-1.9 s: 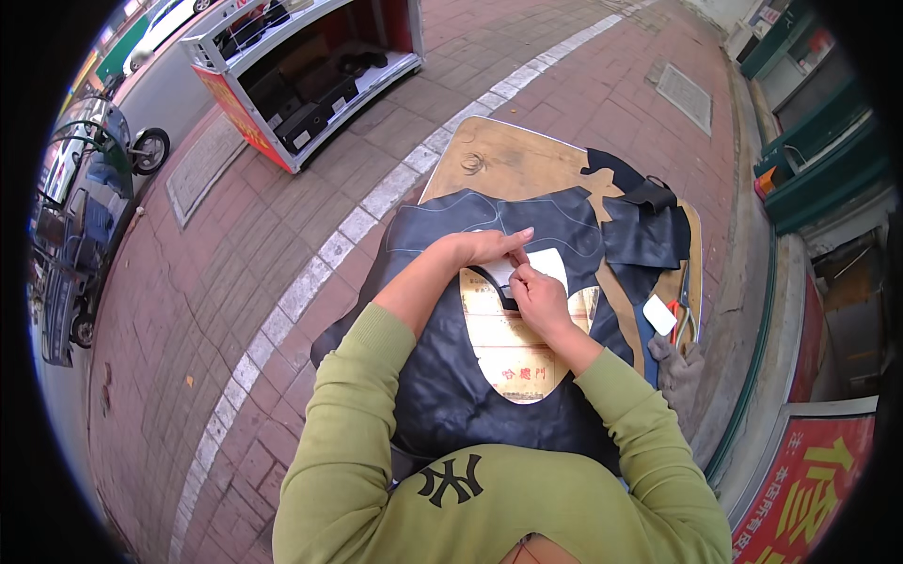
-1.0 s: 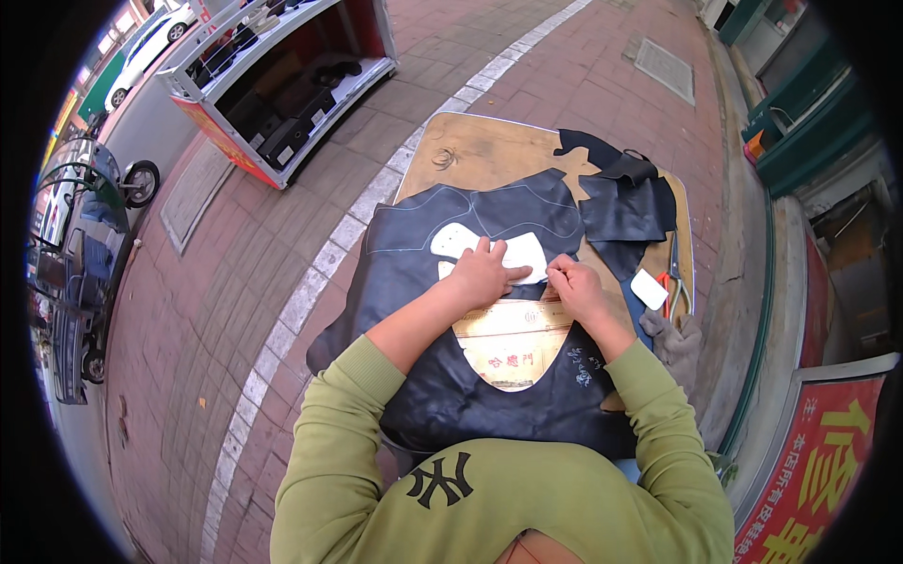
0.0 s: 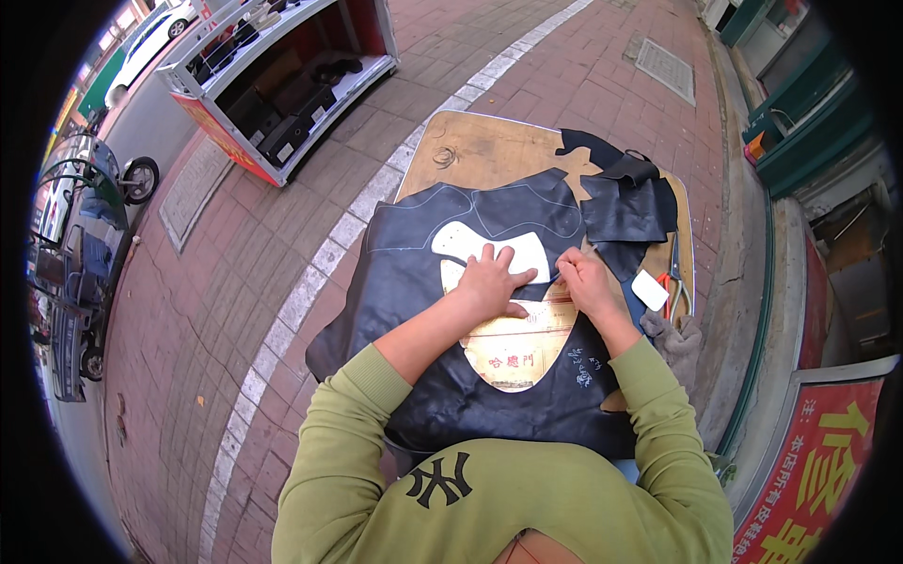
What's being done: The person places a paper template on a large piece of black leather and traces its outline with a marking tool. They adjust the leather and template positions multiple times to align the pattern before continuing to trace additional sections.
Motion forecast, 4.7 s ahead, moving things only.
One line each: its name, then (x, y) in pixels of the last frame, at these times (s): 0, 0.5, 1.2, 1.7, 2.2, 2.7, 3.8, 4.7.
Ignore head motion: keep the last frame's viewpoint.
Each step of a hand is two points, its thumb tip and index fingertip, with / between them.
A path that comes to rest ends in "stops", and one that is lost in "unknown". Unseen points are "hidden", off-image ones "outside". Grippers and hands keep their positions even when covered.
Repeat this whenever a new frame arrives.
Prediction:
thin silver marking pen: (560, 271) (533, 233) (481, 211) (492, 207) (522, 201) (578, 328) (572, 312) (576, 305)
left hand: (522, 316)/(536, 273) (530, 320)/(528, 276) (537, 320)/(528, 278) (537, 320)/(529, 276) (535, 319)/(532, 275) (525, 329)/(525, 274) (502, 365)/(518, 332) (502, 363)/(534, 337)
right hand: (559, 262)/(559, 269) (508, 237)/(505, 235) (458, 220)/(459, 227) (470, 215)/(469, 220) (496, 199)/(488, 204) (564, 324)/(572, 300) (560, 316)/(567, 296) (566, 311)/(570, 290)

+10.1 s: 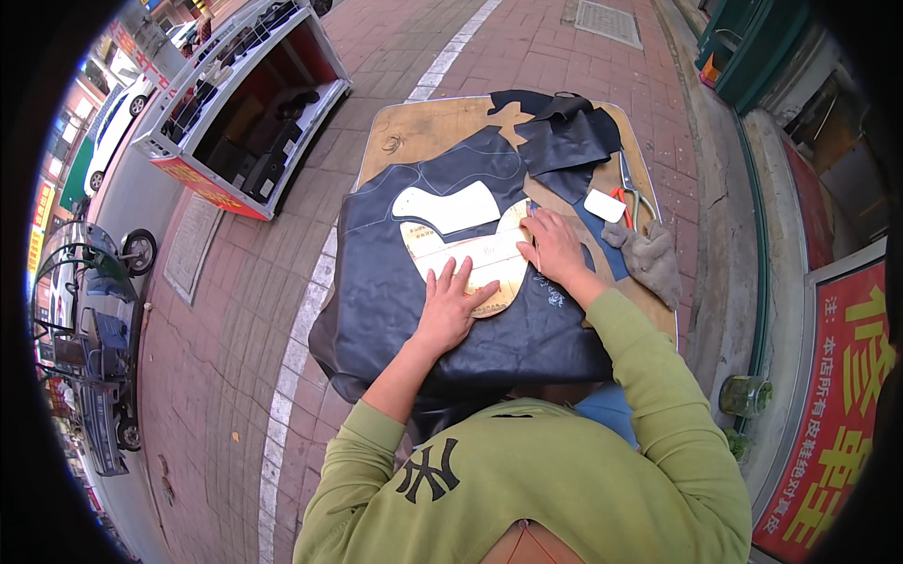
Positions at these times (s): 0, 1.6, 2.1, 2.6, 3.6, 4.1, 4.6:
large black leather sheet: (460, 320) (460, 320) (460, 320) (460, 320) (449, 324) (453, 311) (450, 298)
thin silver marking pen: (535, 237) (534, 238) (535, 238) (537, 239) (536, 239) (544, 218) (552, 197)
right hand: (520, 246)/(524, 224) (519, 245)/(524, 223) (520, 245)/(524, 224) (521, 245)/(526, 226) (524, 240)/(528, 225) (552, 238)/(564, 223) (553, 211)/(562, 206)

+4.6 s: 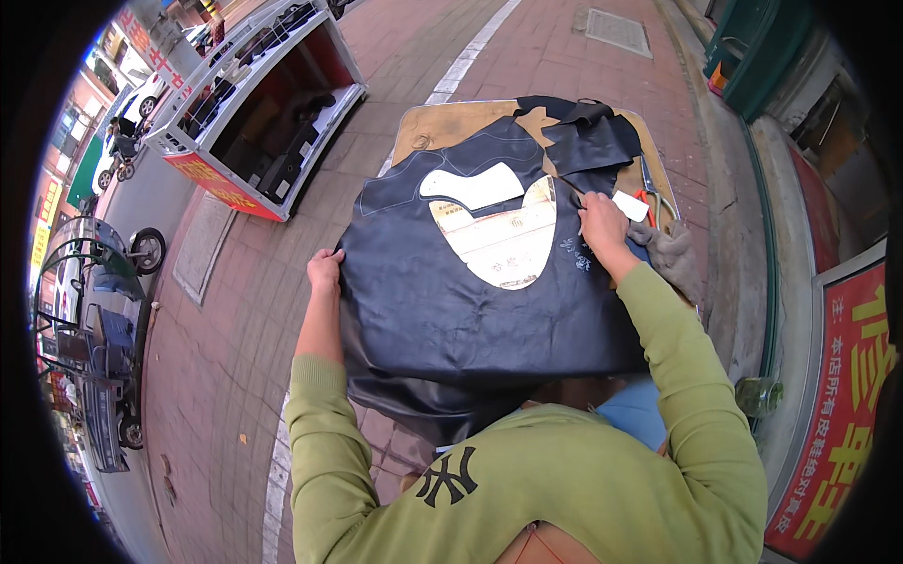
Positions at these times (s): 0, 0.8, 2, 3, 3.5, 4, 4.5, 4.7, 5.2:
large black leather sheet: (480, 296) (501, 281) (517, 294) (494, 257) (517, 253) (525, 256) (501, 309) (488, 311) (499, 303)
thin silver marking pen: (578, 199) (628, 165) (734, 313) hidden hidden hidden hidden hidden hidden
left hand: (343, 250)/(340, 255) (325, 279)/(317, 279) (320, 296)/(327, 293) (334, 275)/(341, 274) (317, 273)/(325, 269) (304, 269)/(314, 264) (312, 360)/(322, 368) (315, 375)/(324, 385) (332, 384)/(337, 390)
right hand: (580, 212)/(588, 207) (613, 173)/(619, 163) (702, 283)/(702, 283) (682, 269)/(702, 264) (699, 293)/(696, 301) (713, 301)/(710, 297) (764, 370)/(764, 363) (735, 404)/(742, 413) (685, 445)/(693, 443)

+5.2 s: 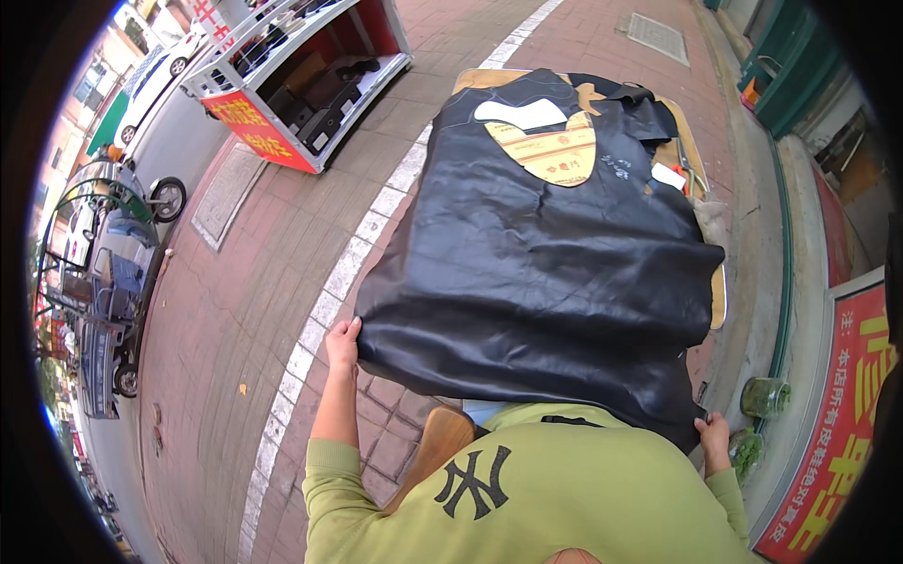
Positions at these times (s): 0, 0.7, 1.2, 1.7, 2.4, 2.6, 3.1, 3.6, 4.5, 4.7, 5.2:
large black leather sheet: (536, 254) (546, 246) (536, 259) (535, 273) stops
U-shaped printed cardboard template: (550, 151) (550, 151) (550, 151) (550, 151) (559, 175) (558, 177) (585, 122) (611, 169) (600, 174) (594, 175) (591, 175)
thin silver marking pen: hidden (717, 278) (712, 323) (711, 356) (589, 250) (585, 256) (626, 225) (641, 236) (663, 254) stops
left hand: (356, 317)/(361, 325) (375, 265)/(375, 264) (349, 286)/(347, 281) (349, 294)/(345, 289) (545, 182)/(528, 170) (548, 191)/(530, 179) (561, 147)/(566, 139) (584, 214)/(593, 201) stops
right hand: (698, 426)/(706, 424) (698, 283)/(709, 281) (698, 330)/(706, 327) (699, 356)/(708, 352) (574, 256)/(579, 228) (572, 264)/(577, 237) (611, 232)/(622, 211) (633, 232)/(637, 221) (651, 242)/(655, 233) stops

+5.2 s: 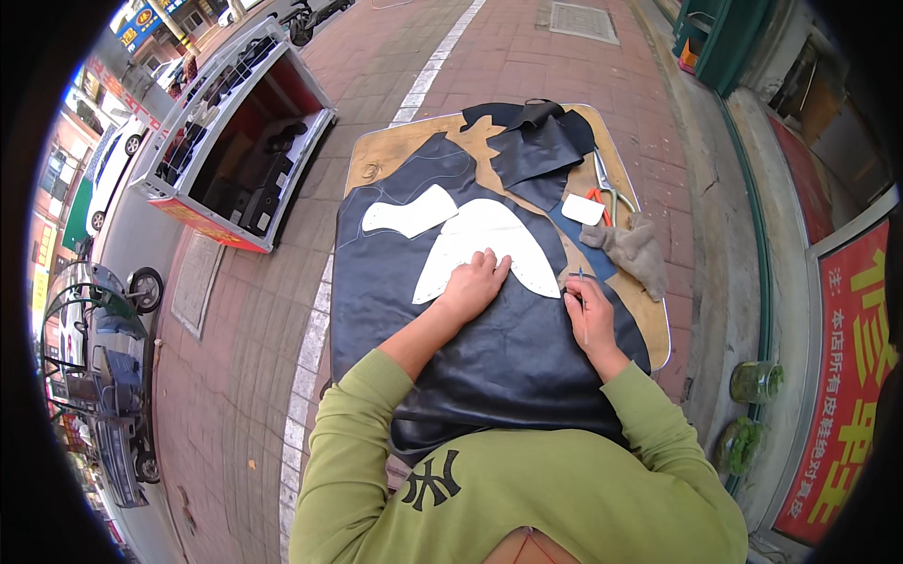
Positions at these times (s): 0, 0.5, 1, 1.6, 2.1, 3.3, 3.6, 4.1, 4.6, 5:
small white paper template: (409, 214) (409, 214) (409, 214) (409, 214) (409, 214) (409, 214) (409, 214) (402, 216) (425, 230) (445, 243)
U-shaped printed cardboard template: (485, 241) (483, 262) (445, 270) (437, 274) (437, 274) (442, 266) stops
thin silver marking pen: (583, 303) (583, 288) (519, 294) (558, 183) (569, 196) (488, 263) (463, 241) (441, 219) (486, 230) (520, 248)
left hand: (489, 279)/(506, 254) (465, 232)/(492, 215) (439, 242)/(451, 236) (654, 339)/(657, 314) (603, 361)/(606, 351) (398, 262)/(391, 249) (398, 261)/(395, 250) (400, 261)/(398, 251) (397, 258)/(396, 249) (384, 255)/(402, 253)
right hand: (568, 296)/(571, 287) (574, 291)/(582, 271) (503, 304)/(511, 270) (552, 180)/(562, 154) (551, 201)/(559, 176) (469, 275)/(477, 245) (458, 240)/(453, 222) (444, 227)/(438, 218) (483, 226)/(481, 222) (511, 225)/(508, 221)

